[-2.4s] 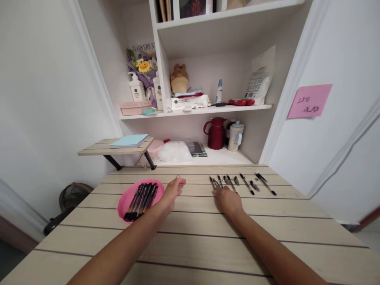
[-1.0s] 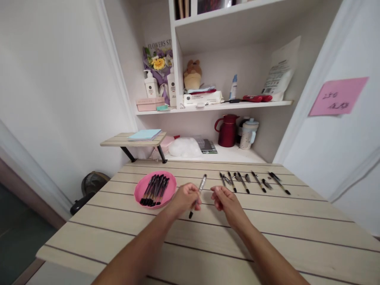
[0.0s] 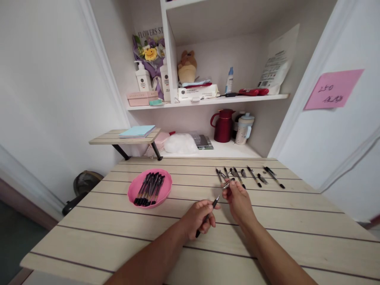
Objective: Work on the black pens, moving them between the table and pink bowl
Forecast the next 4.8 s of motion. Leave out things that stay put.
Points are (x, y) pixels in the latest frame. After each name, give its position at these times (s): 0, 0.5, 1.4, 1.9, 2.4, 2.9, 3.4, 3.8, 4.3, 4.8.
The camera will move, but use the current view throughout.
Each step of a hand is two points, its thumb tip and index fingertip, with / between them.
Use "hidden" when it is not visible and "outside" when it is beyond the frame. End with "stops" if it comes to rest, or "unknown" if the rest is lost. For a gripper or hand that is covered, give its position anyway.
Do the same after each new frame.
black pen: (207, 216) (203, 210) (201, 209) (201, 210) (201, 210) (202, 209) (202, 209) (202, 211) (202, 210) (201, 208)
clear and black pen cap: (228, 184) (219, 171) (216, 176) stops
small metal pen tip: (218, 198) (210, 191) (208, 190) (209, 192) (208, 191) (209, 190) (210, 189) (213, 186) (216, 173) (209, 173)
left hand: (212, 205)/(218, 209) (207, 199)/(212, 203) stops
right hand: (231, 182)/(227, 182) (220, 175)/(221, 172) (212, 184)/(208, 193) (208, 186)/(210, 192) (209, 188)/(208, 193) (212, 187)/(208, 190) (211, 187)/(210, 192) (218, 184)/(215, 183) (217, 175)/(217, 178) (214, 176)/(211, 177)

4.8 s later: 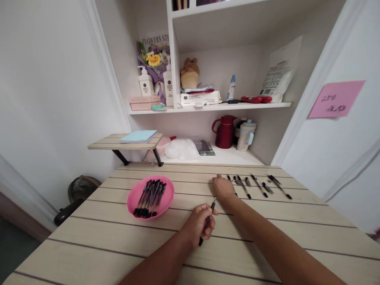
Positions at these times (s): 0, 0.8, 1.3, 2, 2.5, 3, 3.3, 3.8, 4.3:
black pen: (207, 222) (202, 193) (209, 186) (214, 184) (214, 184) (216, 187) stops
black pen: hidden hidden hidden hidden hidden hidden hidden (150, 199) (218, 216)
left hand: (212, 210)/(215, 214) (196, 196)/(200, 192) (202, 200)/(204, 196) (203, 201)/(206, 199) (204, 201)/(206, 199) (198, 198)/(198, 192) (159, 198)/(159, 199) (156, 199)/(156, 197) (223, 222)/(217, 223)
right hand: (218, 185)/(215, 185) (214, 204)/(215, 208) (218, 197)/(217, 194) (219, 195)/(219, 193) (219, 193)/(220, 194) (220, 204)/(223, 208) (210, 221)/(213, 228) (210, 221)/(212, 232) (223, 204)/(227, 214)

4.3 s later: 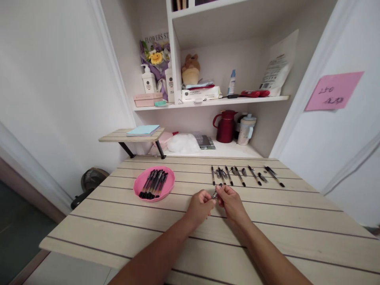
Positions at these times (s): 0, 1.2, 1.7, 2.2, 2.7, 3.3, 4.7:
black pen: (213, 197) (209, 207) (209, 207) (208, 208) (212, 209) (214, 212) (200, 198)
clear and black pen cap: (218, 190) (215, 192) (215, 192) (215, 192) (218, 191) (222, 190) (207, 174)
left hand: (216, 202)/(211, 203) (213, 200)/(215, 207) (212, 200)/(215, 206) (210, 200)/(216, 207) (215, 201)/(217, 209) (215, 201)/(224, 208) (201, 186)/(204, 191)
right hand: (217, 187)/(221, 196) (213, 190)/(215, 198) (215, 189)/(213, 192) (216, 191)/(214, 191) (215, 188)/(214, 196) (226, 184)/(220, 184) (207, 175)/(203, 184)

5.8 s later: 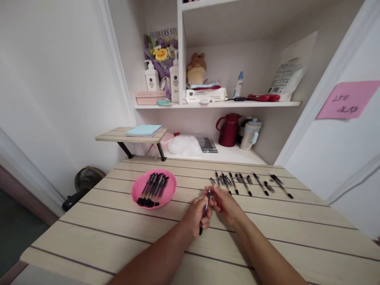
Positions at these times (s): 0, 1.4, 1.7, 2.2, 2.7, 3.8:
black pen: (205, 211) (208, 217) (205, 215) (202, 211) hidden (211, 182)
small metal pen tip: (210, 189) (215, 191) (222, 184) (207, 177) hidden hidden
right hand: (212, 187)/(208, 193) (218, 183)/(215, 187) (222, 181)/(219, 183) (209, 180)/(208, 180) (216, 180)/(214, 182) (225, 198)/(224, 206)

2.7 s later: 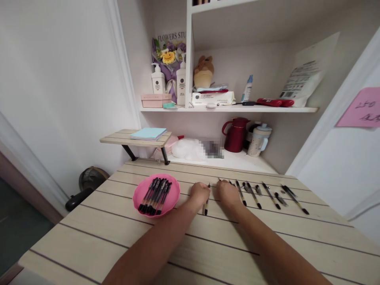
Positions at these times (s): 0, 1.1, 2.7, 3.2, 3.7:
black pen: hidden hidden (213, 210) (215, 212) (215, 232)
clear and black pen cap: hidden hidden (217, 200) (220, 203) (224, 215)
right hand: (222, 189)/(220, 190) (232, 209)/(230, 217) (225, 202)/(216, 202) (215, 201)/(218, 212) (227, 199)/(225, 208)

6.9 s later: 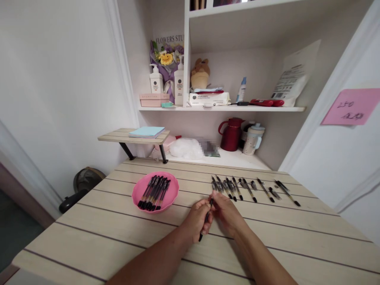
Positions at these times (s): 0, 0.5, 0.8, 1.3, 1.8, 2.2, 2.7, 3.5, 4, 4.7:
black pen: (206, 220) (206, 221) (206, 218) (207, 218) (197, 195) (205, 185) stops
black pen: hidden hidden hidden hidden hidden hidden hidden hidden (146, 197) (206, 224)
small metal pen tip: (212, 198) (216, 190) (224, 183) (207, 178) hidden hidden hidden hidden hidden hidden
left hand: (212, 204)/(213, 209) (213, 207)/(214, 210) (211, 204)/(214, 207) (209, 202)/(212, 205) (201, 187)/(200, 186) (205, 179)/(206, 179) (198, 172)/(199, 173) (164, 192)/(164, 191) (166, 192)/(166, 194) (212, 214)/(210, 214)
right hand: (214, 193)/(211, 199) (222, 189)/(218, 189) (224, 183)/(221, 183) (209, 182)/(206, 182) (223, 205)/(224, 215) (224, 210)/(222, 218) (224, 211)/(222, 217) (223, 212)/(222, 217) (223, 212)/(222, 217) (214, 196)/(217, 208)

